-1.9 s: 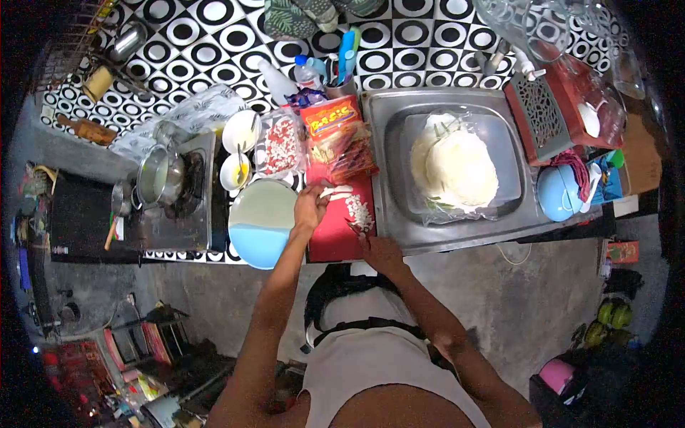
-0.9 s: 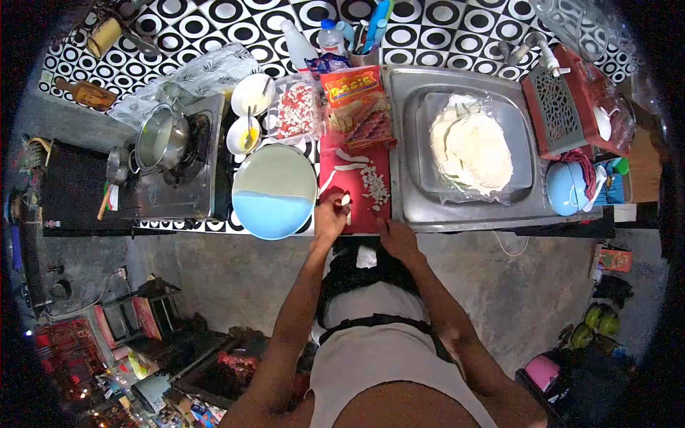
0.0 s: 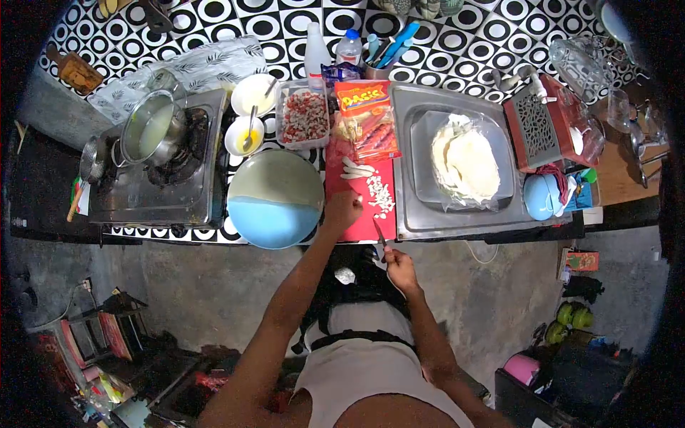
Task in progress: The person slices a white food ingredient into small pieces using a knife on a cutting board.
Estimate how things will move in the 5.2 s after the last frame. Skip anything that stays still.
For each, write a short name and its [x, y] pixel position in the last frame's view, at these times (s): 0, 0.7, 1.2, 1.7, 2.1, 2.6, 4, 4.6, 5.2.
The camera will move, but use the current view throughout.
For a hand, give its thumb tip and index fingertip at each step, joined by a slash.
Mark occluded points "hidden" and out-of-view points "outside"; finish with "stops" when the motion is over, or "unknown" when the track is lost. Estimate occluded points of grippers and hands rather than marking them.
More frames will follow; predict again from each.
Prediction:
small kitchen knife: [380, 235] [368, 228] [368, 231] [377, 230] [369, 225] [371, 230] [367, 227] [376, 226] [369, 229]
white food strip: [359, 200] hidden hidden [353, 213] hidden hidden [363, 217] stops
left hand: [356, 202]/[355, 199] [359, 219]/[358, 214] [360, 217]/[357, 214] [351, 216]/[350, 211] [361, 219]/[360, 215] [362, 221]/[360, 218] [359, 221]/[356, 218] [356, 224]/[354, 218] [361, 220]/[359, 215]
right hand: [388, 248]/[388, 260] [373, 236]/[375, 242] [370, 242]/[374, 250] [382, 237]/[386, 240] [374, 234]/[378, 238] [372, 240]/[379, 251] [371, 236]/[375, 240] [380, 232]/[384, 237] [370, 238]/[376, 241]

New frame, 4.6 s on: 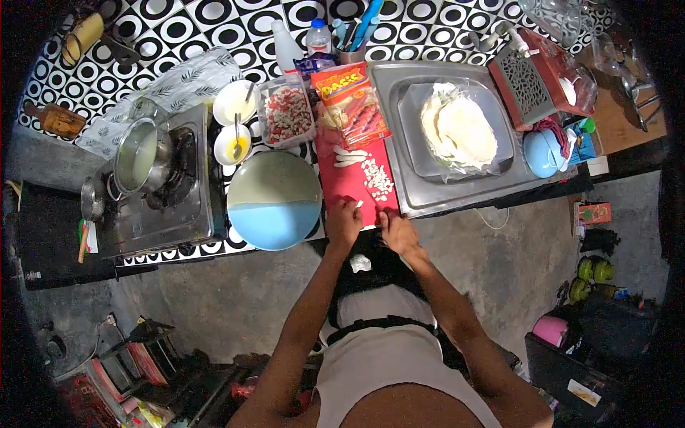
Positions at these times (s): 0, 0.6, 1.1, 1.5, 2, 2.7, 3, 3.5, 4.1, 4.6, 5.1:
right hand: [382, 215]/[387, 220] [373, 222]/[381, 224] [379, 228]/[385, 229] [380, 217]/[387, 222] [375, 225]/[382, 228] [382, 214]/[388, 216] [374, 218]/[382, 222] [379, 228]/[388, 230] [380, 217]/[387, 222] [369, 220]/[376, 224] [376, 225]/[385, 233]

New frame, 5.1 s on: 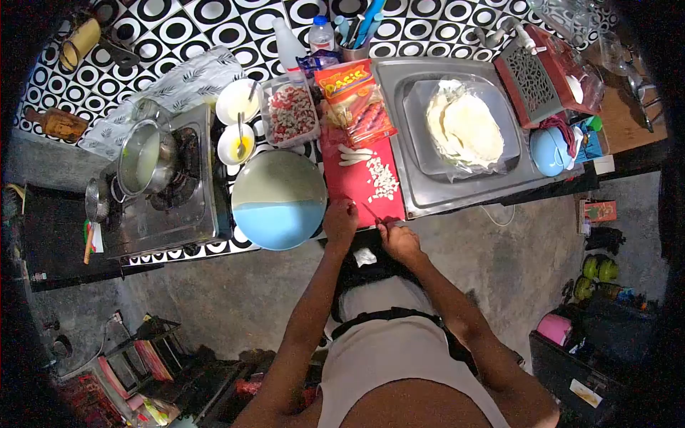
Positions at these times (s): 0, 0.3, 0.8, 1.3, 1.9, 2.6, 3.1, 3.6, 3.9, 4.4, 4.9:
small kitchen knife: [374, 216] [382, 209] [373, 211] [379, 214] [379, 204] [367, 205] [370, 211] [385, 200] [389, 202] [406, 185] [399, 186]
left hand: [353, 206]/[350, 204] [363, 208]/[360, 203] [365, 206]/[362, 205] [361, 204]/[358, 203] [352, 203]/[351, 197] [356, 198]/[353, 198] [356, 199]/[354, 198] [357, 198]/[353, 196] [375, 191]/[368, 187] [365, 167]/[363, 152] [353, 154]/[351, 155]
right hand: [381, 225]/[391, 233] [385, 215]/[393, 222] [376, 220]/[384, 225] [384, 226]/[391, 229] [386, 217]/[392, 218] [372, 214]/[381, 218] [376, 224]/[384, 230] [382, 202]/[393, 208] [393, 211]/[392, 206] [415, 197]/[416, 199] [405, 188]/[405, 193]

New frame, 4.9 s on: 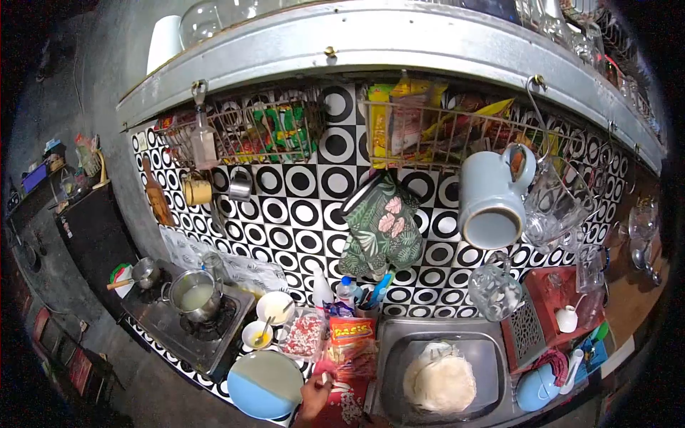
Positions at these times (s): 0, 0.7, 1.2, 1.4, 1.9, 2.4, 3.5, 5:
small kitchen knife: [362, 415] [354, 414] [338, 423] [339, 422] outside [331, 425] [331, 426] [348, 426]
white food strip: [325, 379] [324, 402] [324, 417] [326, 413] [324, 413] [324, 413] [327, 410] [330, 413]
left hand: [329, 382]/[328, 382] [325, 405]/[324, 401] [328, 423]/[327, 410] [327, 425]/[325, 412] [323, 417]/[324, 409] [323, 419]/[323, 410] [326, 420]/[326, 409] [327, 418]/[321, 416]
right hand: [357, 417]/[361, 421] [348, 418]/[352, 416] outside outside outside outside outside outside

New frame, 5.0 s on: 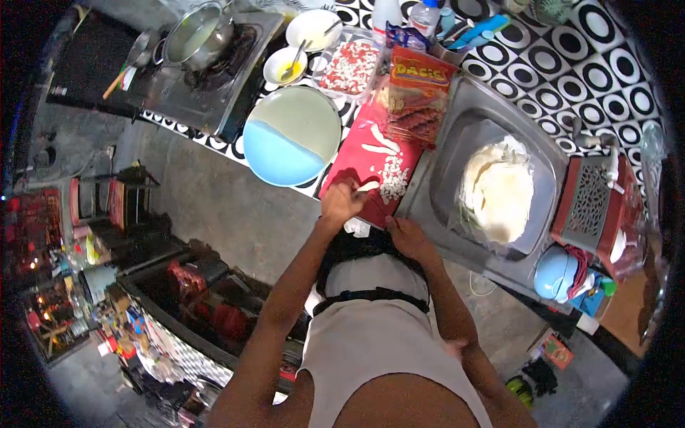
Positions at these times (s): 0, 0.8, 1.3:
small kitchen knife: [385, 214] [375, 196] hidden
white food strip: [367, 187] [345, 183] [348, 183]
left hand: [362, 194]/[355, 190] [333, 183]/[332, 177] [333, 188]/[338, 176]
right hand: [388, 221]/[393, 229] [375, 196]/[386, 200] [370, 189]/[382, 191]

